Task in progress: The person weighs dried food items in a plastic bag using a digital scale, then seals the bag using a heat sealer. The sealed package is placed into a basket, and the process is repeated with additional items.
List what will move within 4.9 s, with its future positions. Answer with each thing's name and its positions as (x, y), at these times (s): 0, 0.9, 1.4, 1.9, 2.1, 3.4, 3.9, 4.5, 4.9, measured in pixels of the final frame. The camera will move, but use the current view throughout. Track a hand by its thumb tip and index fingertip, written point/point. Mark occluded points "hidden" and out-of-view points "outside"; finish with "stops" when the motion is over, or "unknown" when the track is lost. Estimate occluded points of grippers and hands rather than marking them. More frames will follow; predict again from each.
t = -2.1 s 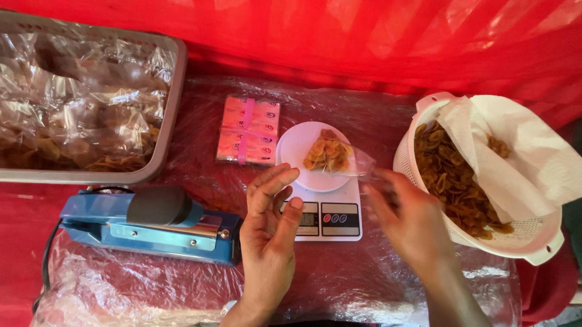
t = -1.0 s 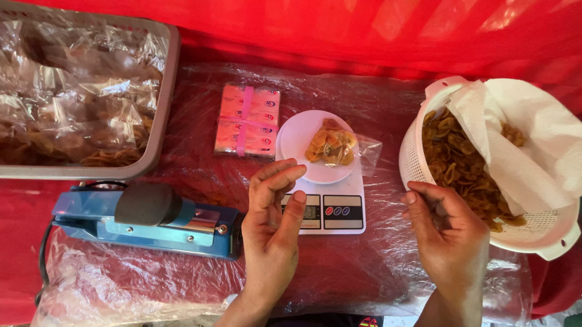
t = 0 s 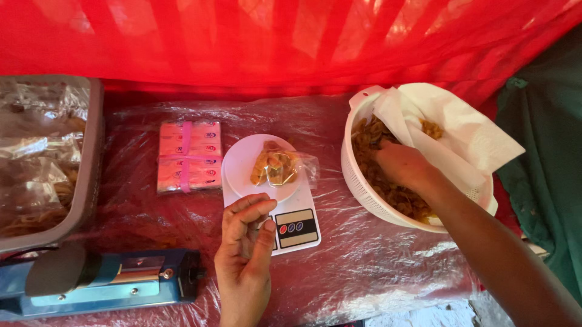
small clear plastic bag of dried chips: (278, 166) (278, 166) (278, 166) (278, 166) (278, 166) (306, 217) (309, 234) (307, 223) (313, 218)
left hand: (271, 225)/(271, 207) (255, 232)/(253, 213) (253, 231)/(254, 214) (243, 229)/(241, 212) (239, 228)/(236, 211) (293, 234)/(287, 212) (289, 200)/(293, 193) (308, 234)/(306, 216) (289, 213)/(297, 205)
right hand: (382, 165)/(376, 162) (324, 179)/(330, 173) (307, 178)/(300, 169) (339, 200)/(350, 177) (335, 206)/(343, 187) (341, 187)/(347, 183) (321, 261)/(316, 209) (329, 218)/(328, 184) (347, 202)/(343, 176)

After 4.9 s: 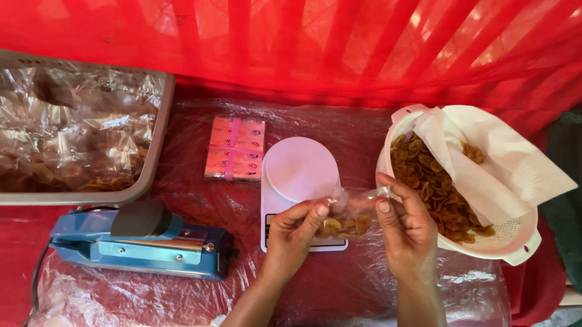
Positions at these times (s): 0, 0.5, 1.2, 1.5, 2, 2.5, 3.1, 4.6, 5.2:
small clear plastic bag of dried chips: (346, 216) (335, 216) (330, 220) (344, 242) (326, 221) (286, 203) (218, 205) (164, 246) (155, 250)
left hand: (324, 208)/(332, 203) (310, 195)/(319, 198) (305, 199)/(310, 202) (330, 205)/(334, 210) (276, 226)/(252, 183) (273, 222)/(260, 197) (209, 239)/(169, 213) (173, 252)/(112, 244) (173, 250)/(113, 242)
right hand: (382, 203)/(380, 179) (371, 211)/(368, 201) (381, 218)/(373, 209) (349, 235)/(316, 203) (334, 201)/(315, 191) (295, 189)/(293, 175) (224, 184)/(217, 169) (190, 161)/(189, 156) (81, 242)/(53, 210)

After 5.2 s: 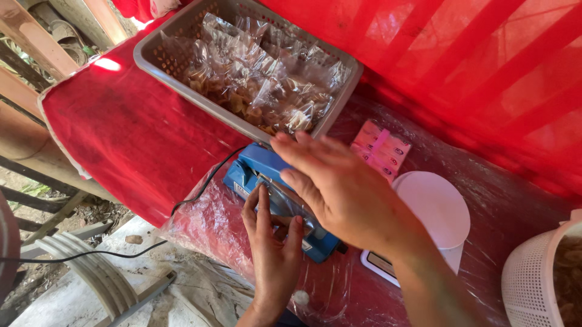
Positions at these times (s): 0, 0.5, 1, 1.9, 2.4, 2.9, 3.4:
right hand: (284, 178)/(275, 141) (306, 201)/(295, 165) (311, 202)/(298, 168) stops

